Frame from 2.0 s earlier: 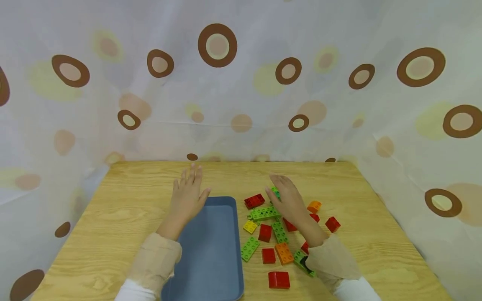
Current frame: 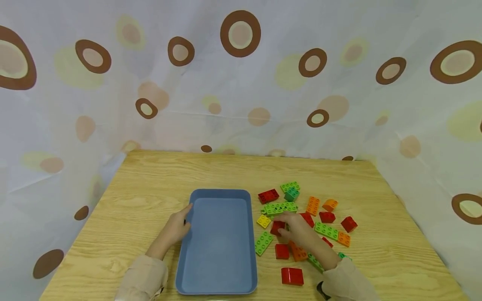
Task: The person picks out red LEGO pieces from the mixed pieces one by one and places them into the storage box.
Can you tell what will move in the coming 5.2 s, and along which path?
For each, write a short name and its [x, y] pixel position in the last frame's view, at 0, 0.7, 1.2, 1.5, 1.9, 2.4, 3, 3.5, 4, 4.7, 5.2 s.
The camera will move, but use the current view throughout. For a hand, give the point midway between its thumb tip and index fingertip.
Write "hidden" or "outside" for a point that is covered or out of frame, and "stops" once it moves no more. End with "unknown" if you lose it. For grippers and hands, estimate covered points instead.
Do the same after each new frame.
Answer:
red square LEGO brick: [278, 227] [248, 197] [235, 203] stops
long red LEGO brick: [268, 196] [268, 196] [268, 196] [268, 196] [268, 196] [267, 197] [267, 197] [267, 196] [267, 196] [258, 189] [244, 200]
right hand: [279, 221] [252, 194] [238, 200] [239, 202] [238, 202] [251, 187] [273, 191] [272, 194] [271, 193] [263, 188] [250, 199]

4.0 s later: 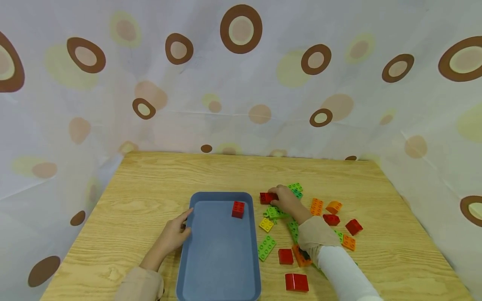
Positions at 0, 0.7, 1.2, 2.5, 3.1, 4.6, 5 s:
long red LEGO brick: [269, 198] [261, 192] [246, 204] [232, 238] stops
right hand: [273, 196] [265, 190] [252, 203] [238, 235] [248, 221] [286, 252] [281, 245]

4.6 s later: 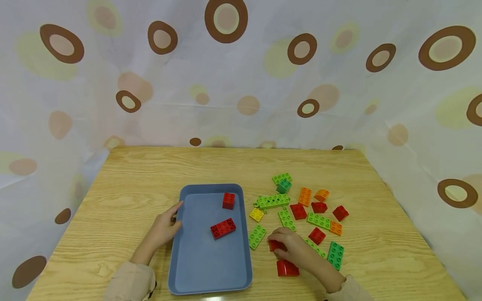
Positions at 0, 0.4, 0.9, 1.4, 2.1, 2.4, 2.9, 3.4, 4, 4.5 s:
red square LEGO brick: [275, 245] [270, 239] [248, 238] [228, 250] stops
red curved LEGO brick: [288, 268] [288, 268] [288, 268] [288, 268] [288, 268] [288, 268] [288, 268] [288, 268] [287, 266] [280, 255]
right hand: [275, 241] [270, 234] [250, 235] [231, 246] [231, 250] [231, 249] [255, 232] [283, 256] [285, 266] [279, 254]

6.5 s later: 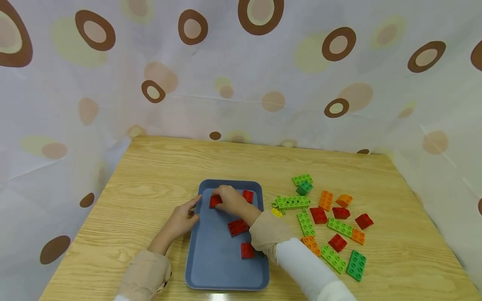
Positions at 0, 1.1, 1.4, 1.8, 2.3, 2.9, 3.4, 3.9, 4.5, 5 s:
red curved LEGO brick: [319, 215] [319, 215] [319, 215] [319, 215] [319, 214] [319, 214] [318, 214] [316, 207] [287, 201] [242, 197]
right hand: [220, 199] [223, 187] [235, 184] [266, 186] [301, 197] [317, 210] [316, 212] [313, 204] [286, 198] [243, 196]

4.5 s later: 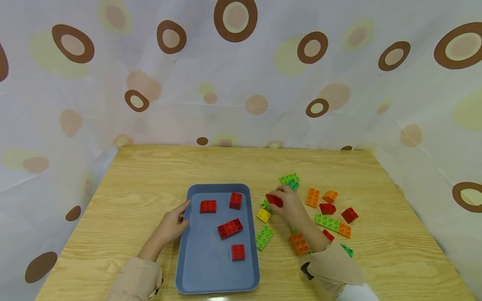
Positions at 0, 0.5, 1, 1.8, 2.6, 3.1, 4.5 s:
red curved LEGO brick: [274, 200] [228, 199] [200, 218] [196, 228] stops
right hand: [273, 197] [230, 198] [205, 216] [202, 227] [215, 201] [276, 184] [325, 204]

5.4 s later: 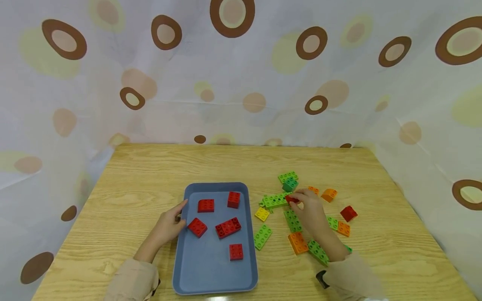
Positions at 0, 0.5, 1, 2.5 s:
red sloped LEGO brick: [292, 199] [232, 222] [205, 254] [213, 255]
right hand: [292, 199] [236, 225] [211, 254] [268, 211]

